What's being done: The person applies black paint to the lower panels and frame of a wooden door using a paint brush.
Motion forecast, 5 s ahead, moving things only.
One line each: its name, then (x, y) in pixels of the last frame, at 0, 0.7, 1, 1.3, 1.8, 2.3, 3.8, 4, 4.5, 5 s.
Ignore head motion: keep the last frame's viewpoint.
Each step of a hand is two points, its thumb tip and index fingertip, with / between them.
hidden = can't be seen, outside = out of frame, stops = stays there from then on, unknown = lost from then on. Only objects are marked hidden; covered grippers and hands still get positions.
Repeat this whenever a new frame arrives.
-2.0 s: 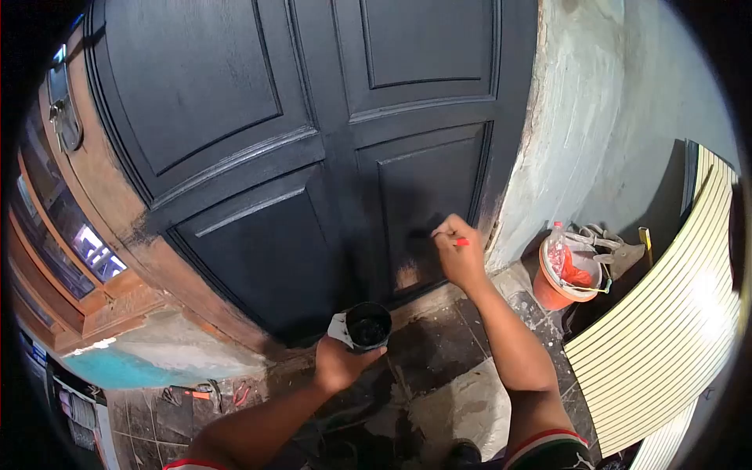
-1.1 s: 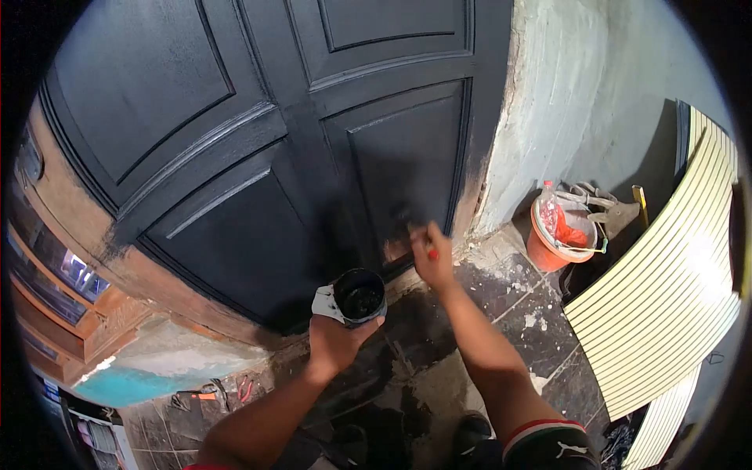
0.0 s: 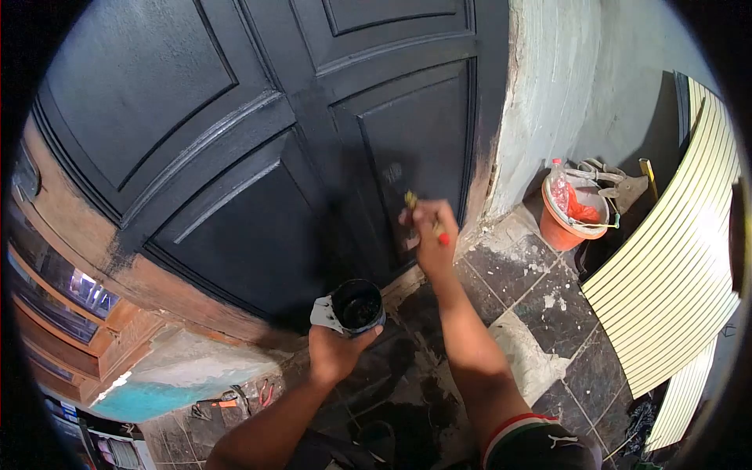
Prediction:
paint brush with red-tipped handle: (415, 204) (420, 259) (423, 190) (420, 265) (405, 198) (407, 192) (445, 230) (456, 199) (438, 212) (450, 253)
small can of black paint: (355, 307) (357, 308) (366, 310) (356, 302) (383, 301) (382, 305) (387, 309) (385, 314) (388, 315) (398, 307)
left hand: (379, 327)/(356, 301) (381, 329)/(356, 300) (389, 332)/(364, 299) (384, 324)/(358, 293) (392, 322)/(369, 294) (389, 326)/(370, 296) (395, 332)/(384, 302) (392, 334)/(380, 309) (405, 332)/(392, 313) (412, 327)/(398, 303)
right hand: (417, 213)/(414, 212) (417, 254)/(419, 250) (423, 189)/(420, 188) (422, 264)/(420, 265) (411, 200)/(407, 200) (405, 202)/(404, 199) (446, 229)/(446, 227) (465, 199)/(455, 197) (439, 213)/(439, 209) (451, 241)/(450, 241)

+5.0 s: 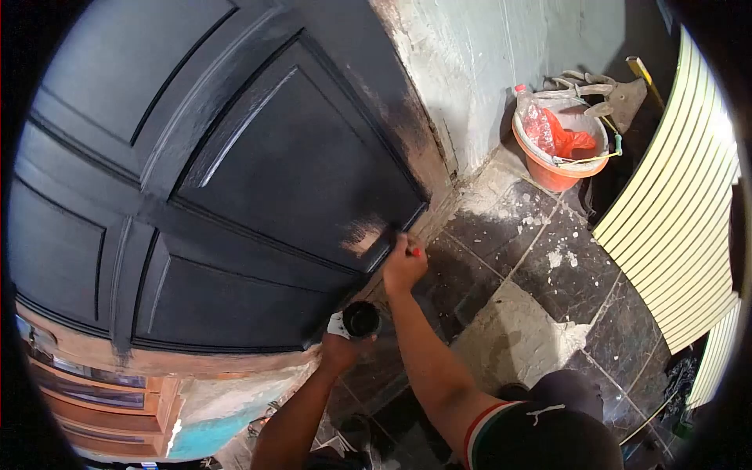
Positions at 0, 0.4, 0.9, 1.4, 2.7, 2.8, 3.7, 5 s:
paint brush with red-tipped handle: (405, 244) (401, 226) (370, 189) (341, 188) (383, 217) (358, 194) (389, 199) (309, 155)
small can of black paint: (358, 320) (349, 317) (362, 323) (368, 313) (338, 333) (344, 332) (346, 343) (361, 341)
left hand: (377, 338)/(360, 314) (359, 341)/(345, 311) (367, 343)/(362, 317) (374, 332)/(366, 306) (358, 349)/(340, 324) (360, 347)/(341, 327) (365, 358)/(349, 334) (380, 357)/(368, 337)
right hand: (402, 231)/(403, 230) (406, 222)/(403, 221) (379, 196)/(374, 193) (344, 186)/(338, 182) (382, 214)/(381, 211) (373, 192)/(367, 192) (393, 198)/(388, 193) (317, 153)/(316, 149)

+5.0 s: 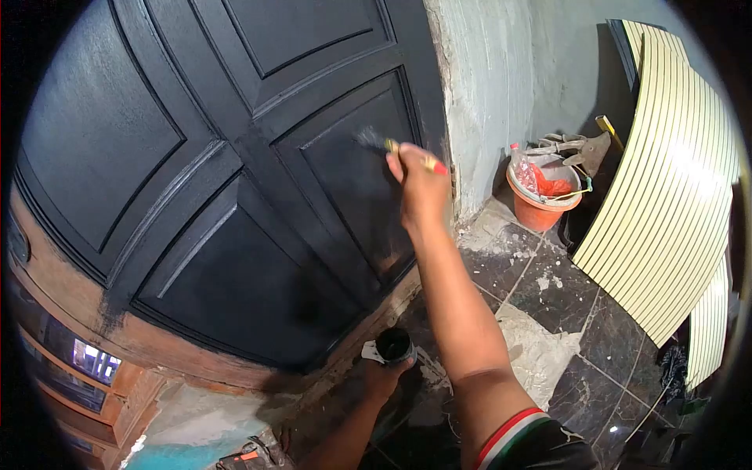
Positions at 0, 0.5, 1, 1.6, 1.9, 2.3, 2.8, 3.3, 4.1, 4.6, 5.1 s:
paint brush with red-tipped handle: (399, 149) (339, 179) (381, 114) (406, 246) (406, 204) (456, 253) (402, 297) (386, 310) (397, 339) (389, 333) (430, 301)
small can of black paint: (391, 345) (397, 346) (393, 346) (374, 337) (373, 333) (387, 328) (404, 313) (387, 314) (395, 327) (385, 326) (362, 333)
left hand: (412, 359)/(397, 342) (417, 360)/(403, 343) (414, 361)/(397, 341) (394, 348)/(367, 329) (392, 348)/(374, 327) (401, 338)/(378, 321) (417, 327)/(391, 302) (403, 326)/(373, 301) (401, 341)/(384, 315) (392, 340)/(370, 314) (377, 347)/(361, 326)
right hand: (409, 148)/(404, 147) (335, 181)/(333, 172) (390, 115)/(389, 120) (404, 241)/(408, 248) (415, 204)/(411, 203) (461, 251)/(460, 256) (402, 299)/(407, 295) (386, 318)/(394, 312) (405, 346)/(394, 336) (387, 340)/(390, 334) (440, 301)/(436, 301)

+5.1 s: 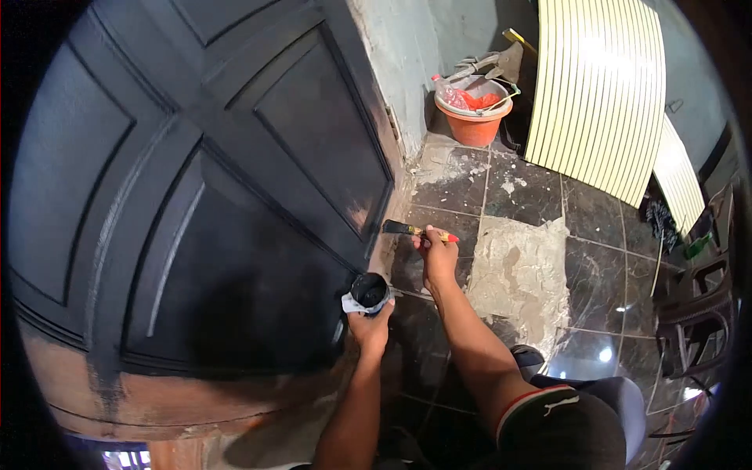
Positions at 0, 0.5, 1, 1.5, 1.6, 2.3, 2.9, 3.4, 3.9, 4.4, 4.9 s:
paint brush with red-tipped handle: (419, 231) (404, 229) (404, 212) (395, 199) (409, 201) (392, 211) (391, 214) (377, 194) (369, 171) (370, 198) (372, 217)
left hand: (391, 298)/(364, 287) (387, 305)/(357, 301) (399, 298)/(374, 288) (399, 301)/(379, 289) (398, 300)/(378, 290) (398, 304)/(375, 295) (396, 302)/(373, 291) (398, 304)/(371, 289) (399, 302)/(369, 288) (398, 307)/(373, 295) (398, 311)/(374, 301)
right hand: (429, 227)/(425, 229) (411, 222)/(408, 229) (401, 200)/(398, 205) (398, 193)/(394, 195) (406, 197)/(405, 197) (399, 212)/(394, 211) (395, 208)/(391, 216) (383, 189)/(376, 196) (379, 166)/(370, 168) (374, 194)/(368, 197) (376, 213)/(375, 217)

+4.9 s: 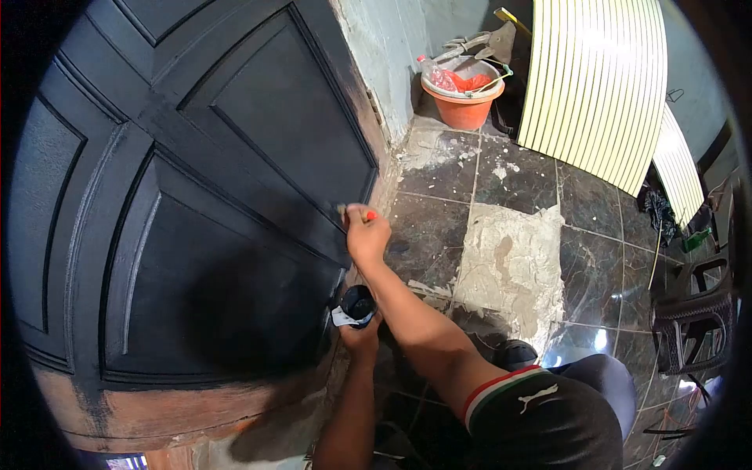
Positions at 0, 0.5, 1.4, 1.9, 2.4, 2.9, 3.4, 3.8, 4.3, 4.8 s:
paint brush with red-tipped handle: (350, 211) (363, 227) (353, 206) (344, 190) (366, 228) (374, 236) (370, 237) (326, 172) (331, 216) (340, 236)
right hand: (355, 207)/(354, 210) (367, 223)/(367, 224) (362, 207)/(358, 208) (350, 189)/(346, 186) (373, 227)/(366, 228) (375, 237)/(374, 237) (374, 234)/(371, 234) (343, 168)/(331, 171) (332, 224)/(333, 214) (344, 242)/(344, 235)

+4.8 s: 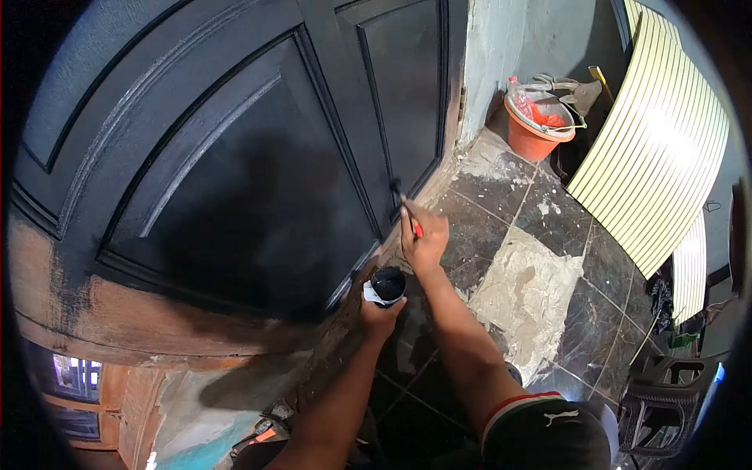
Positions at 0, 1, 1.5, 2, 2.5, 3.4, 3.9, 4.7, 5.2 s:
paint brush with red-tipped handle: (405, 206) (417, 183) (416, 123) (426, 215) (415, 241) (414, 245) (409, 222) (404, 99) (395, 122)
right hand: (406, 213)/(409, 206) (423, 180)/(421, 186) (431, 122)/(422, 125) (435, 214)/(427, 216) (419, 237)/(415, 238) (416, 243)/(412, 243) (415, 222)/(411, 223) (415, 100)/(410, 101) (398, 115)/(397, 111)

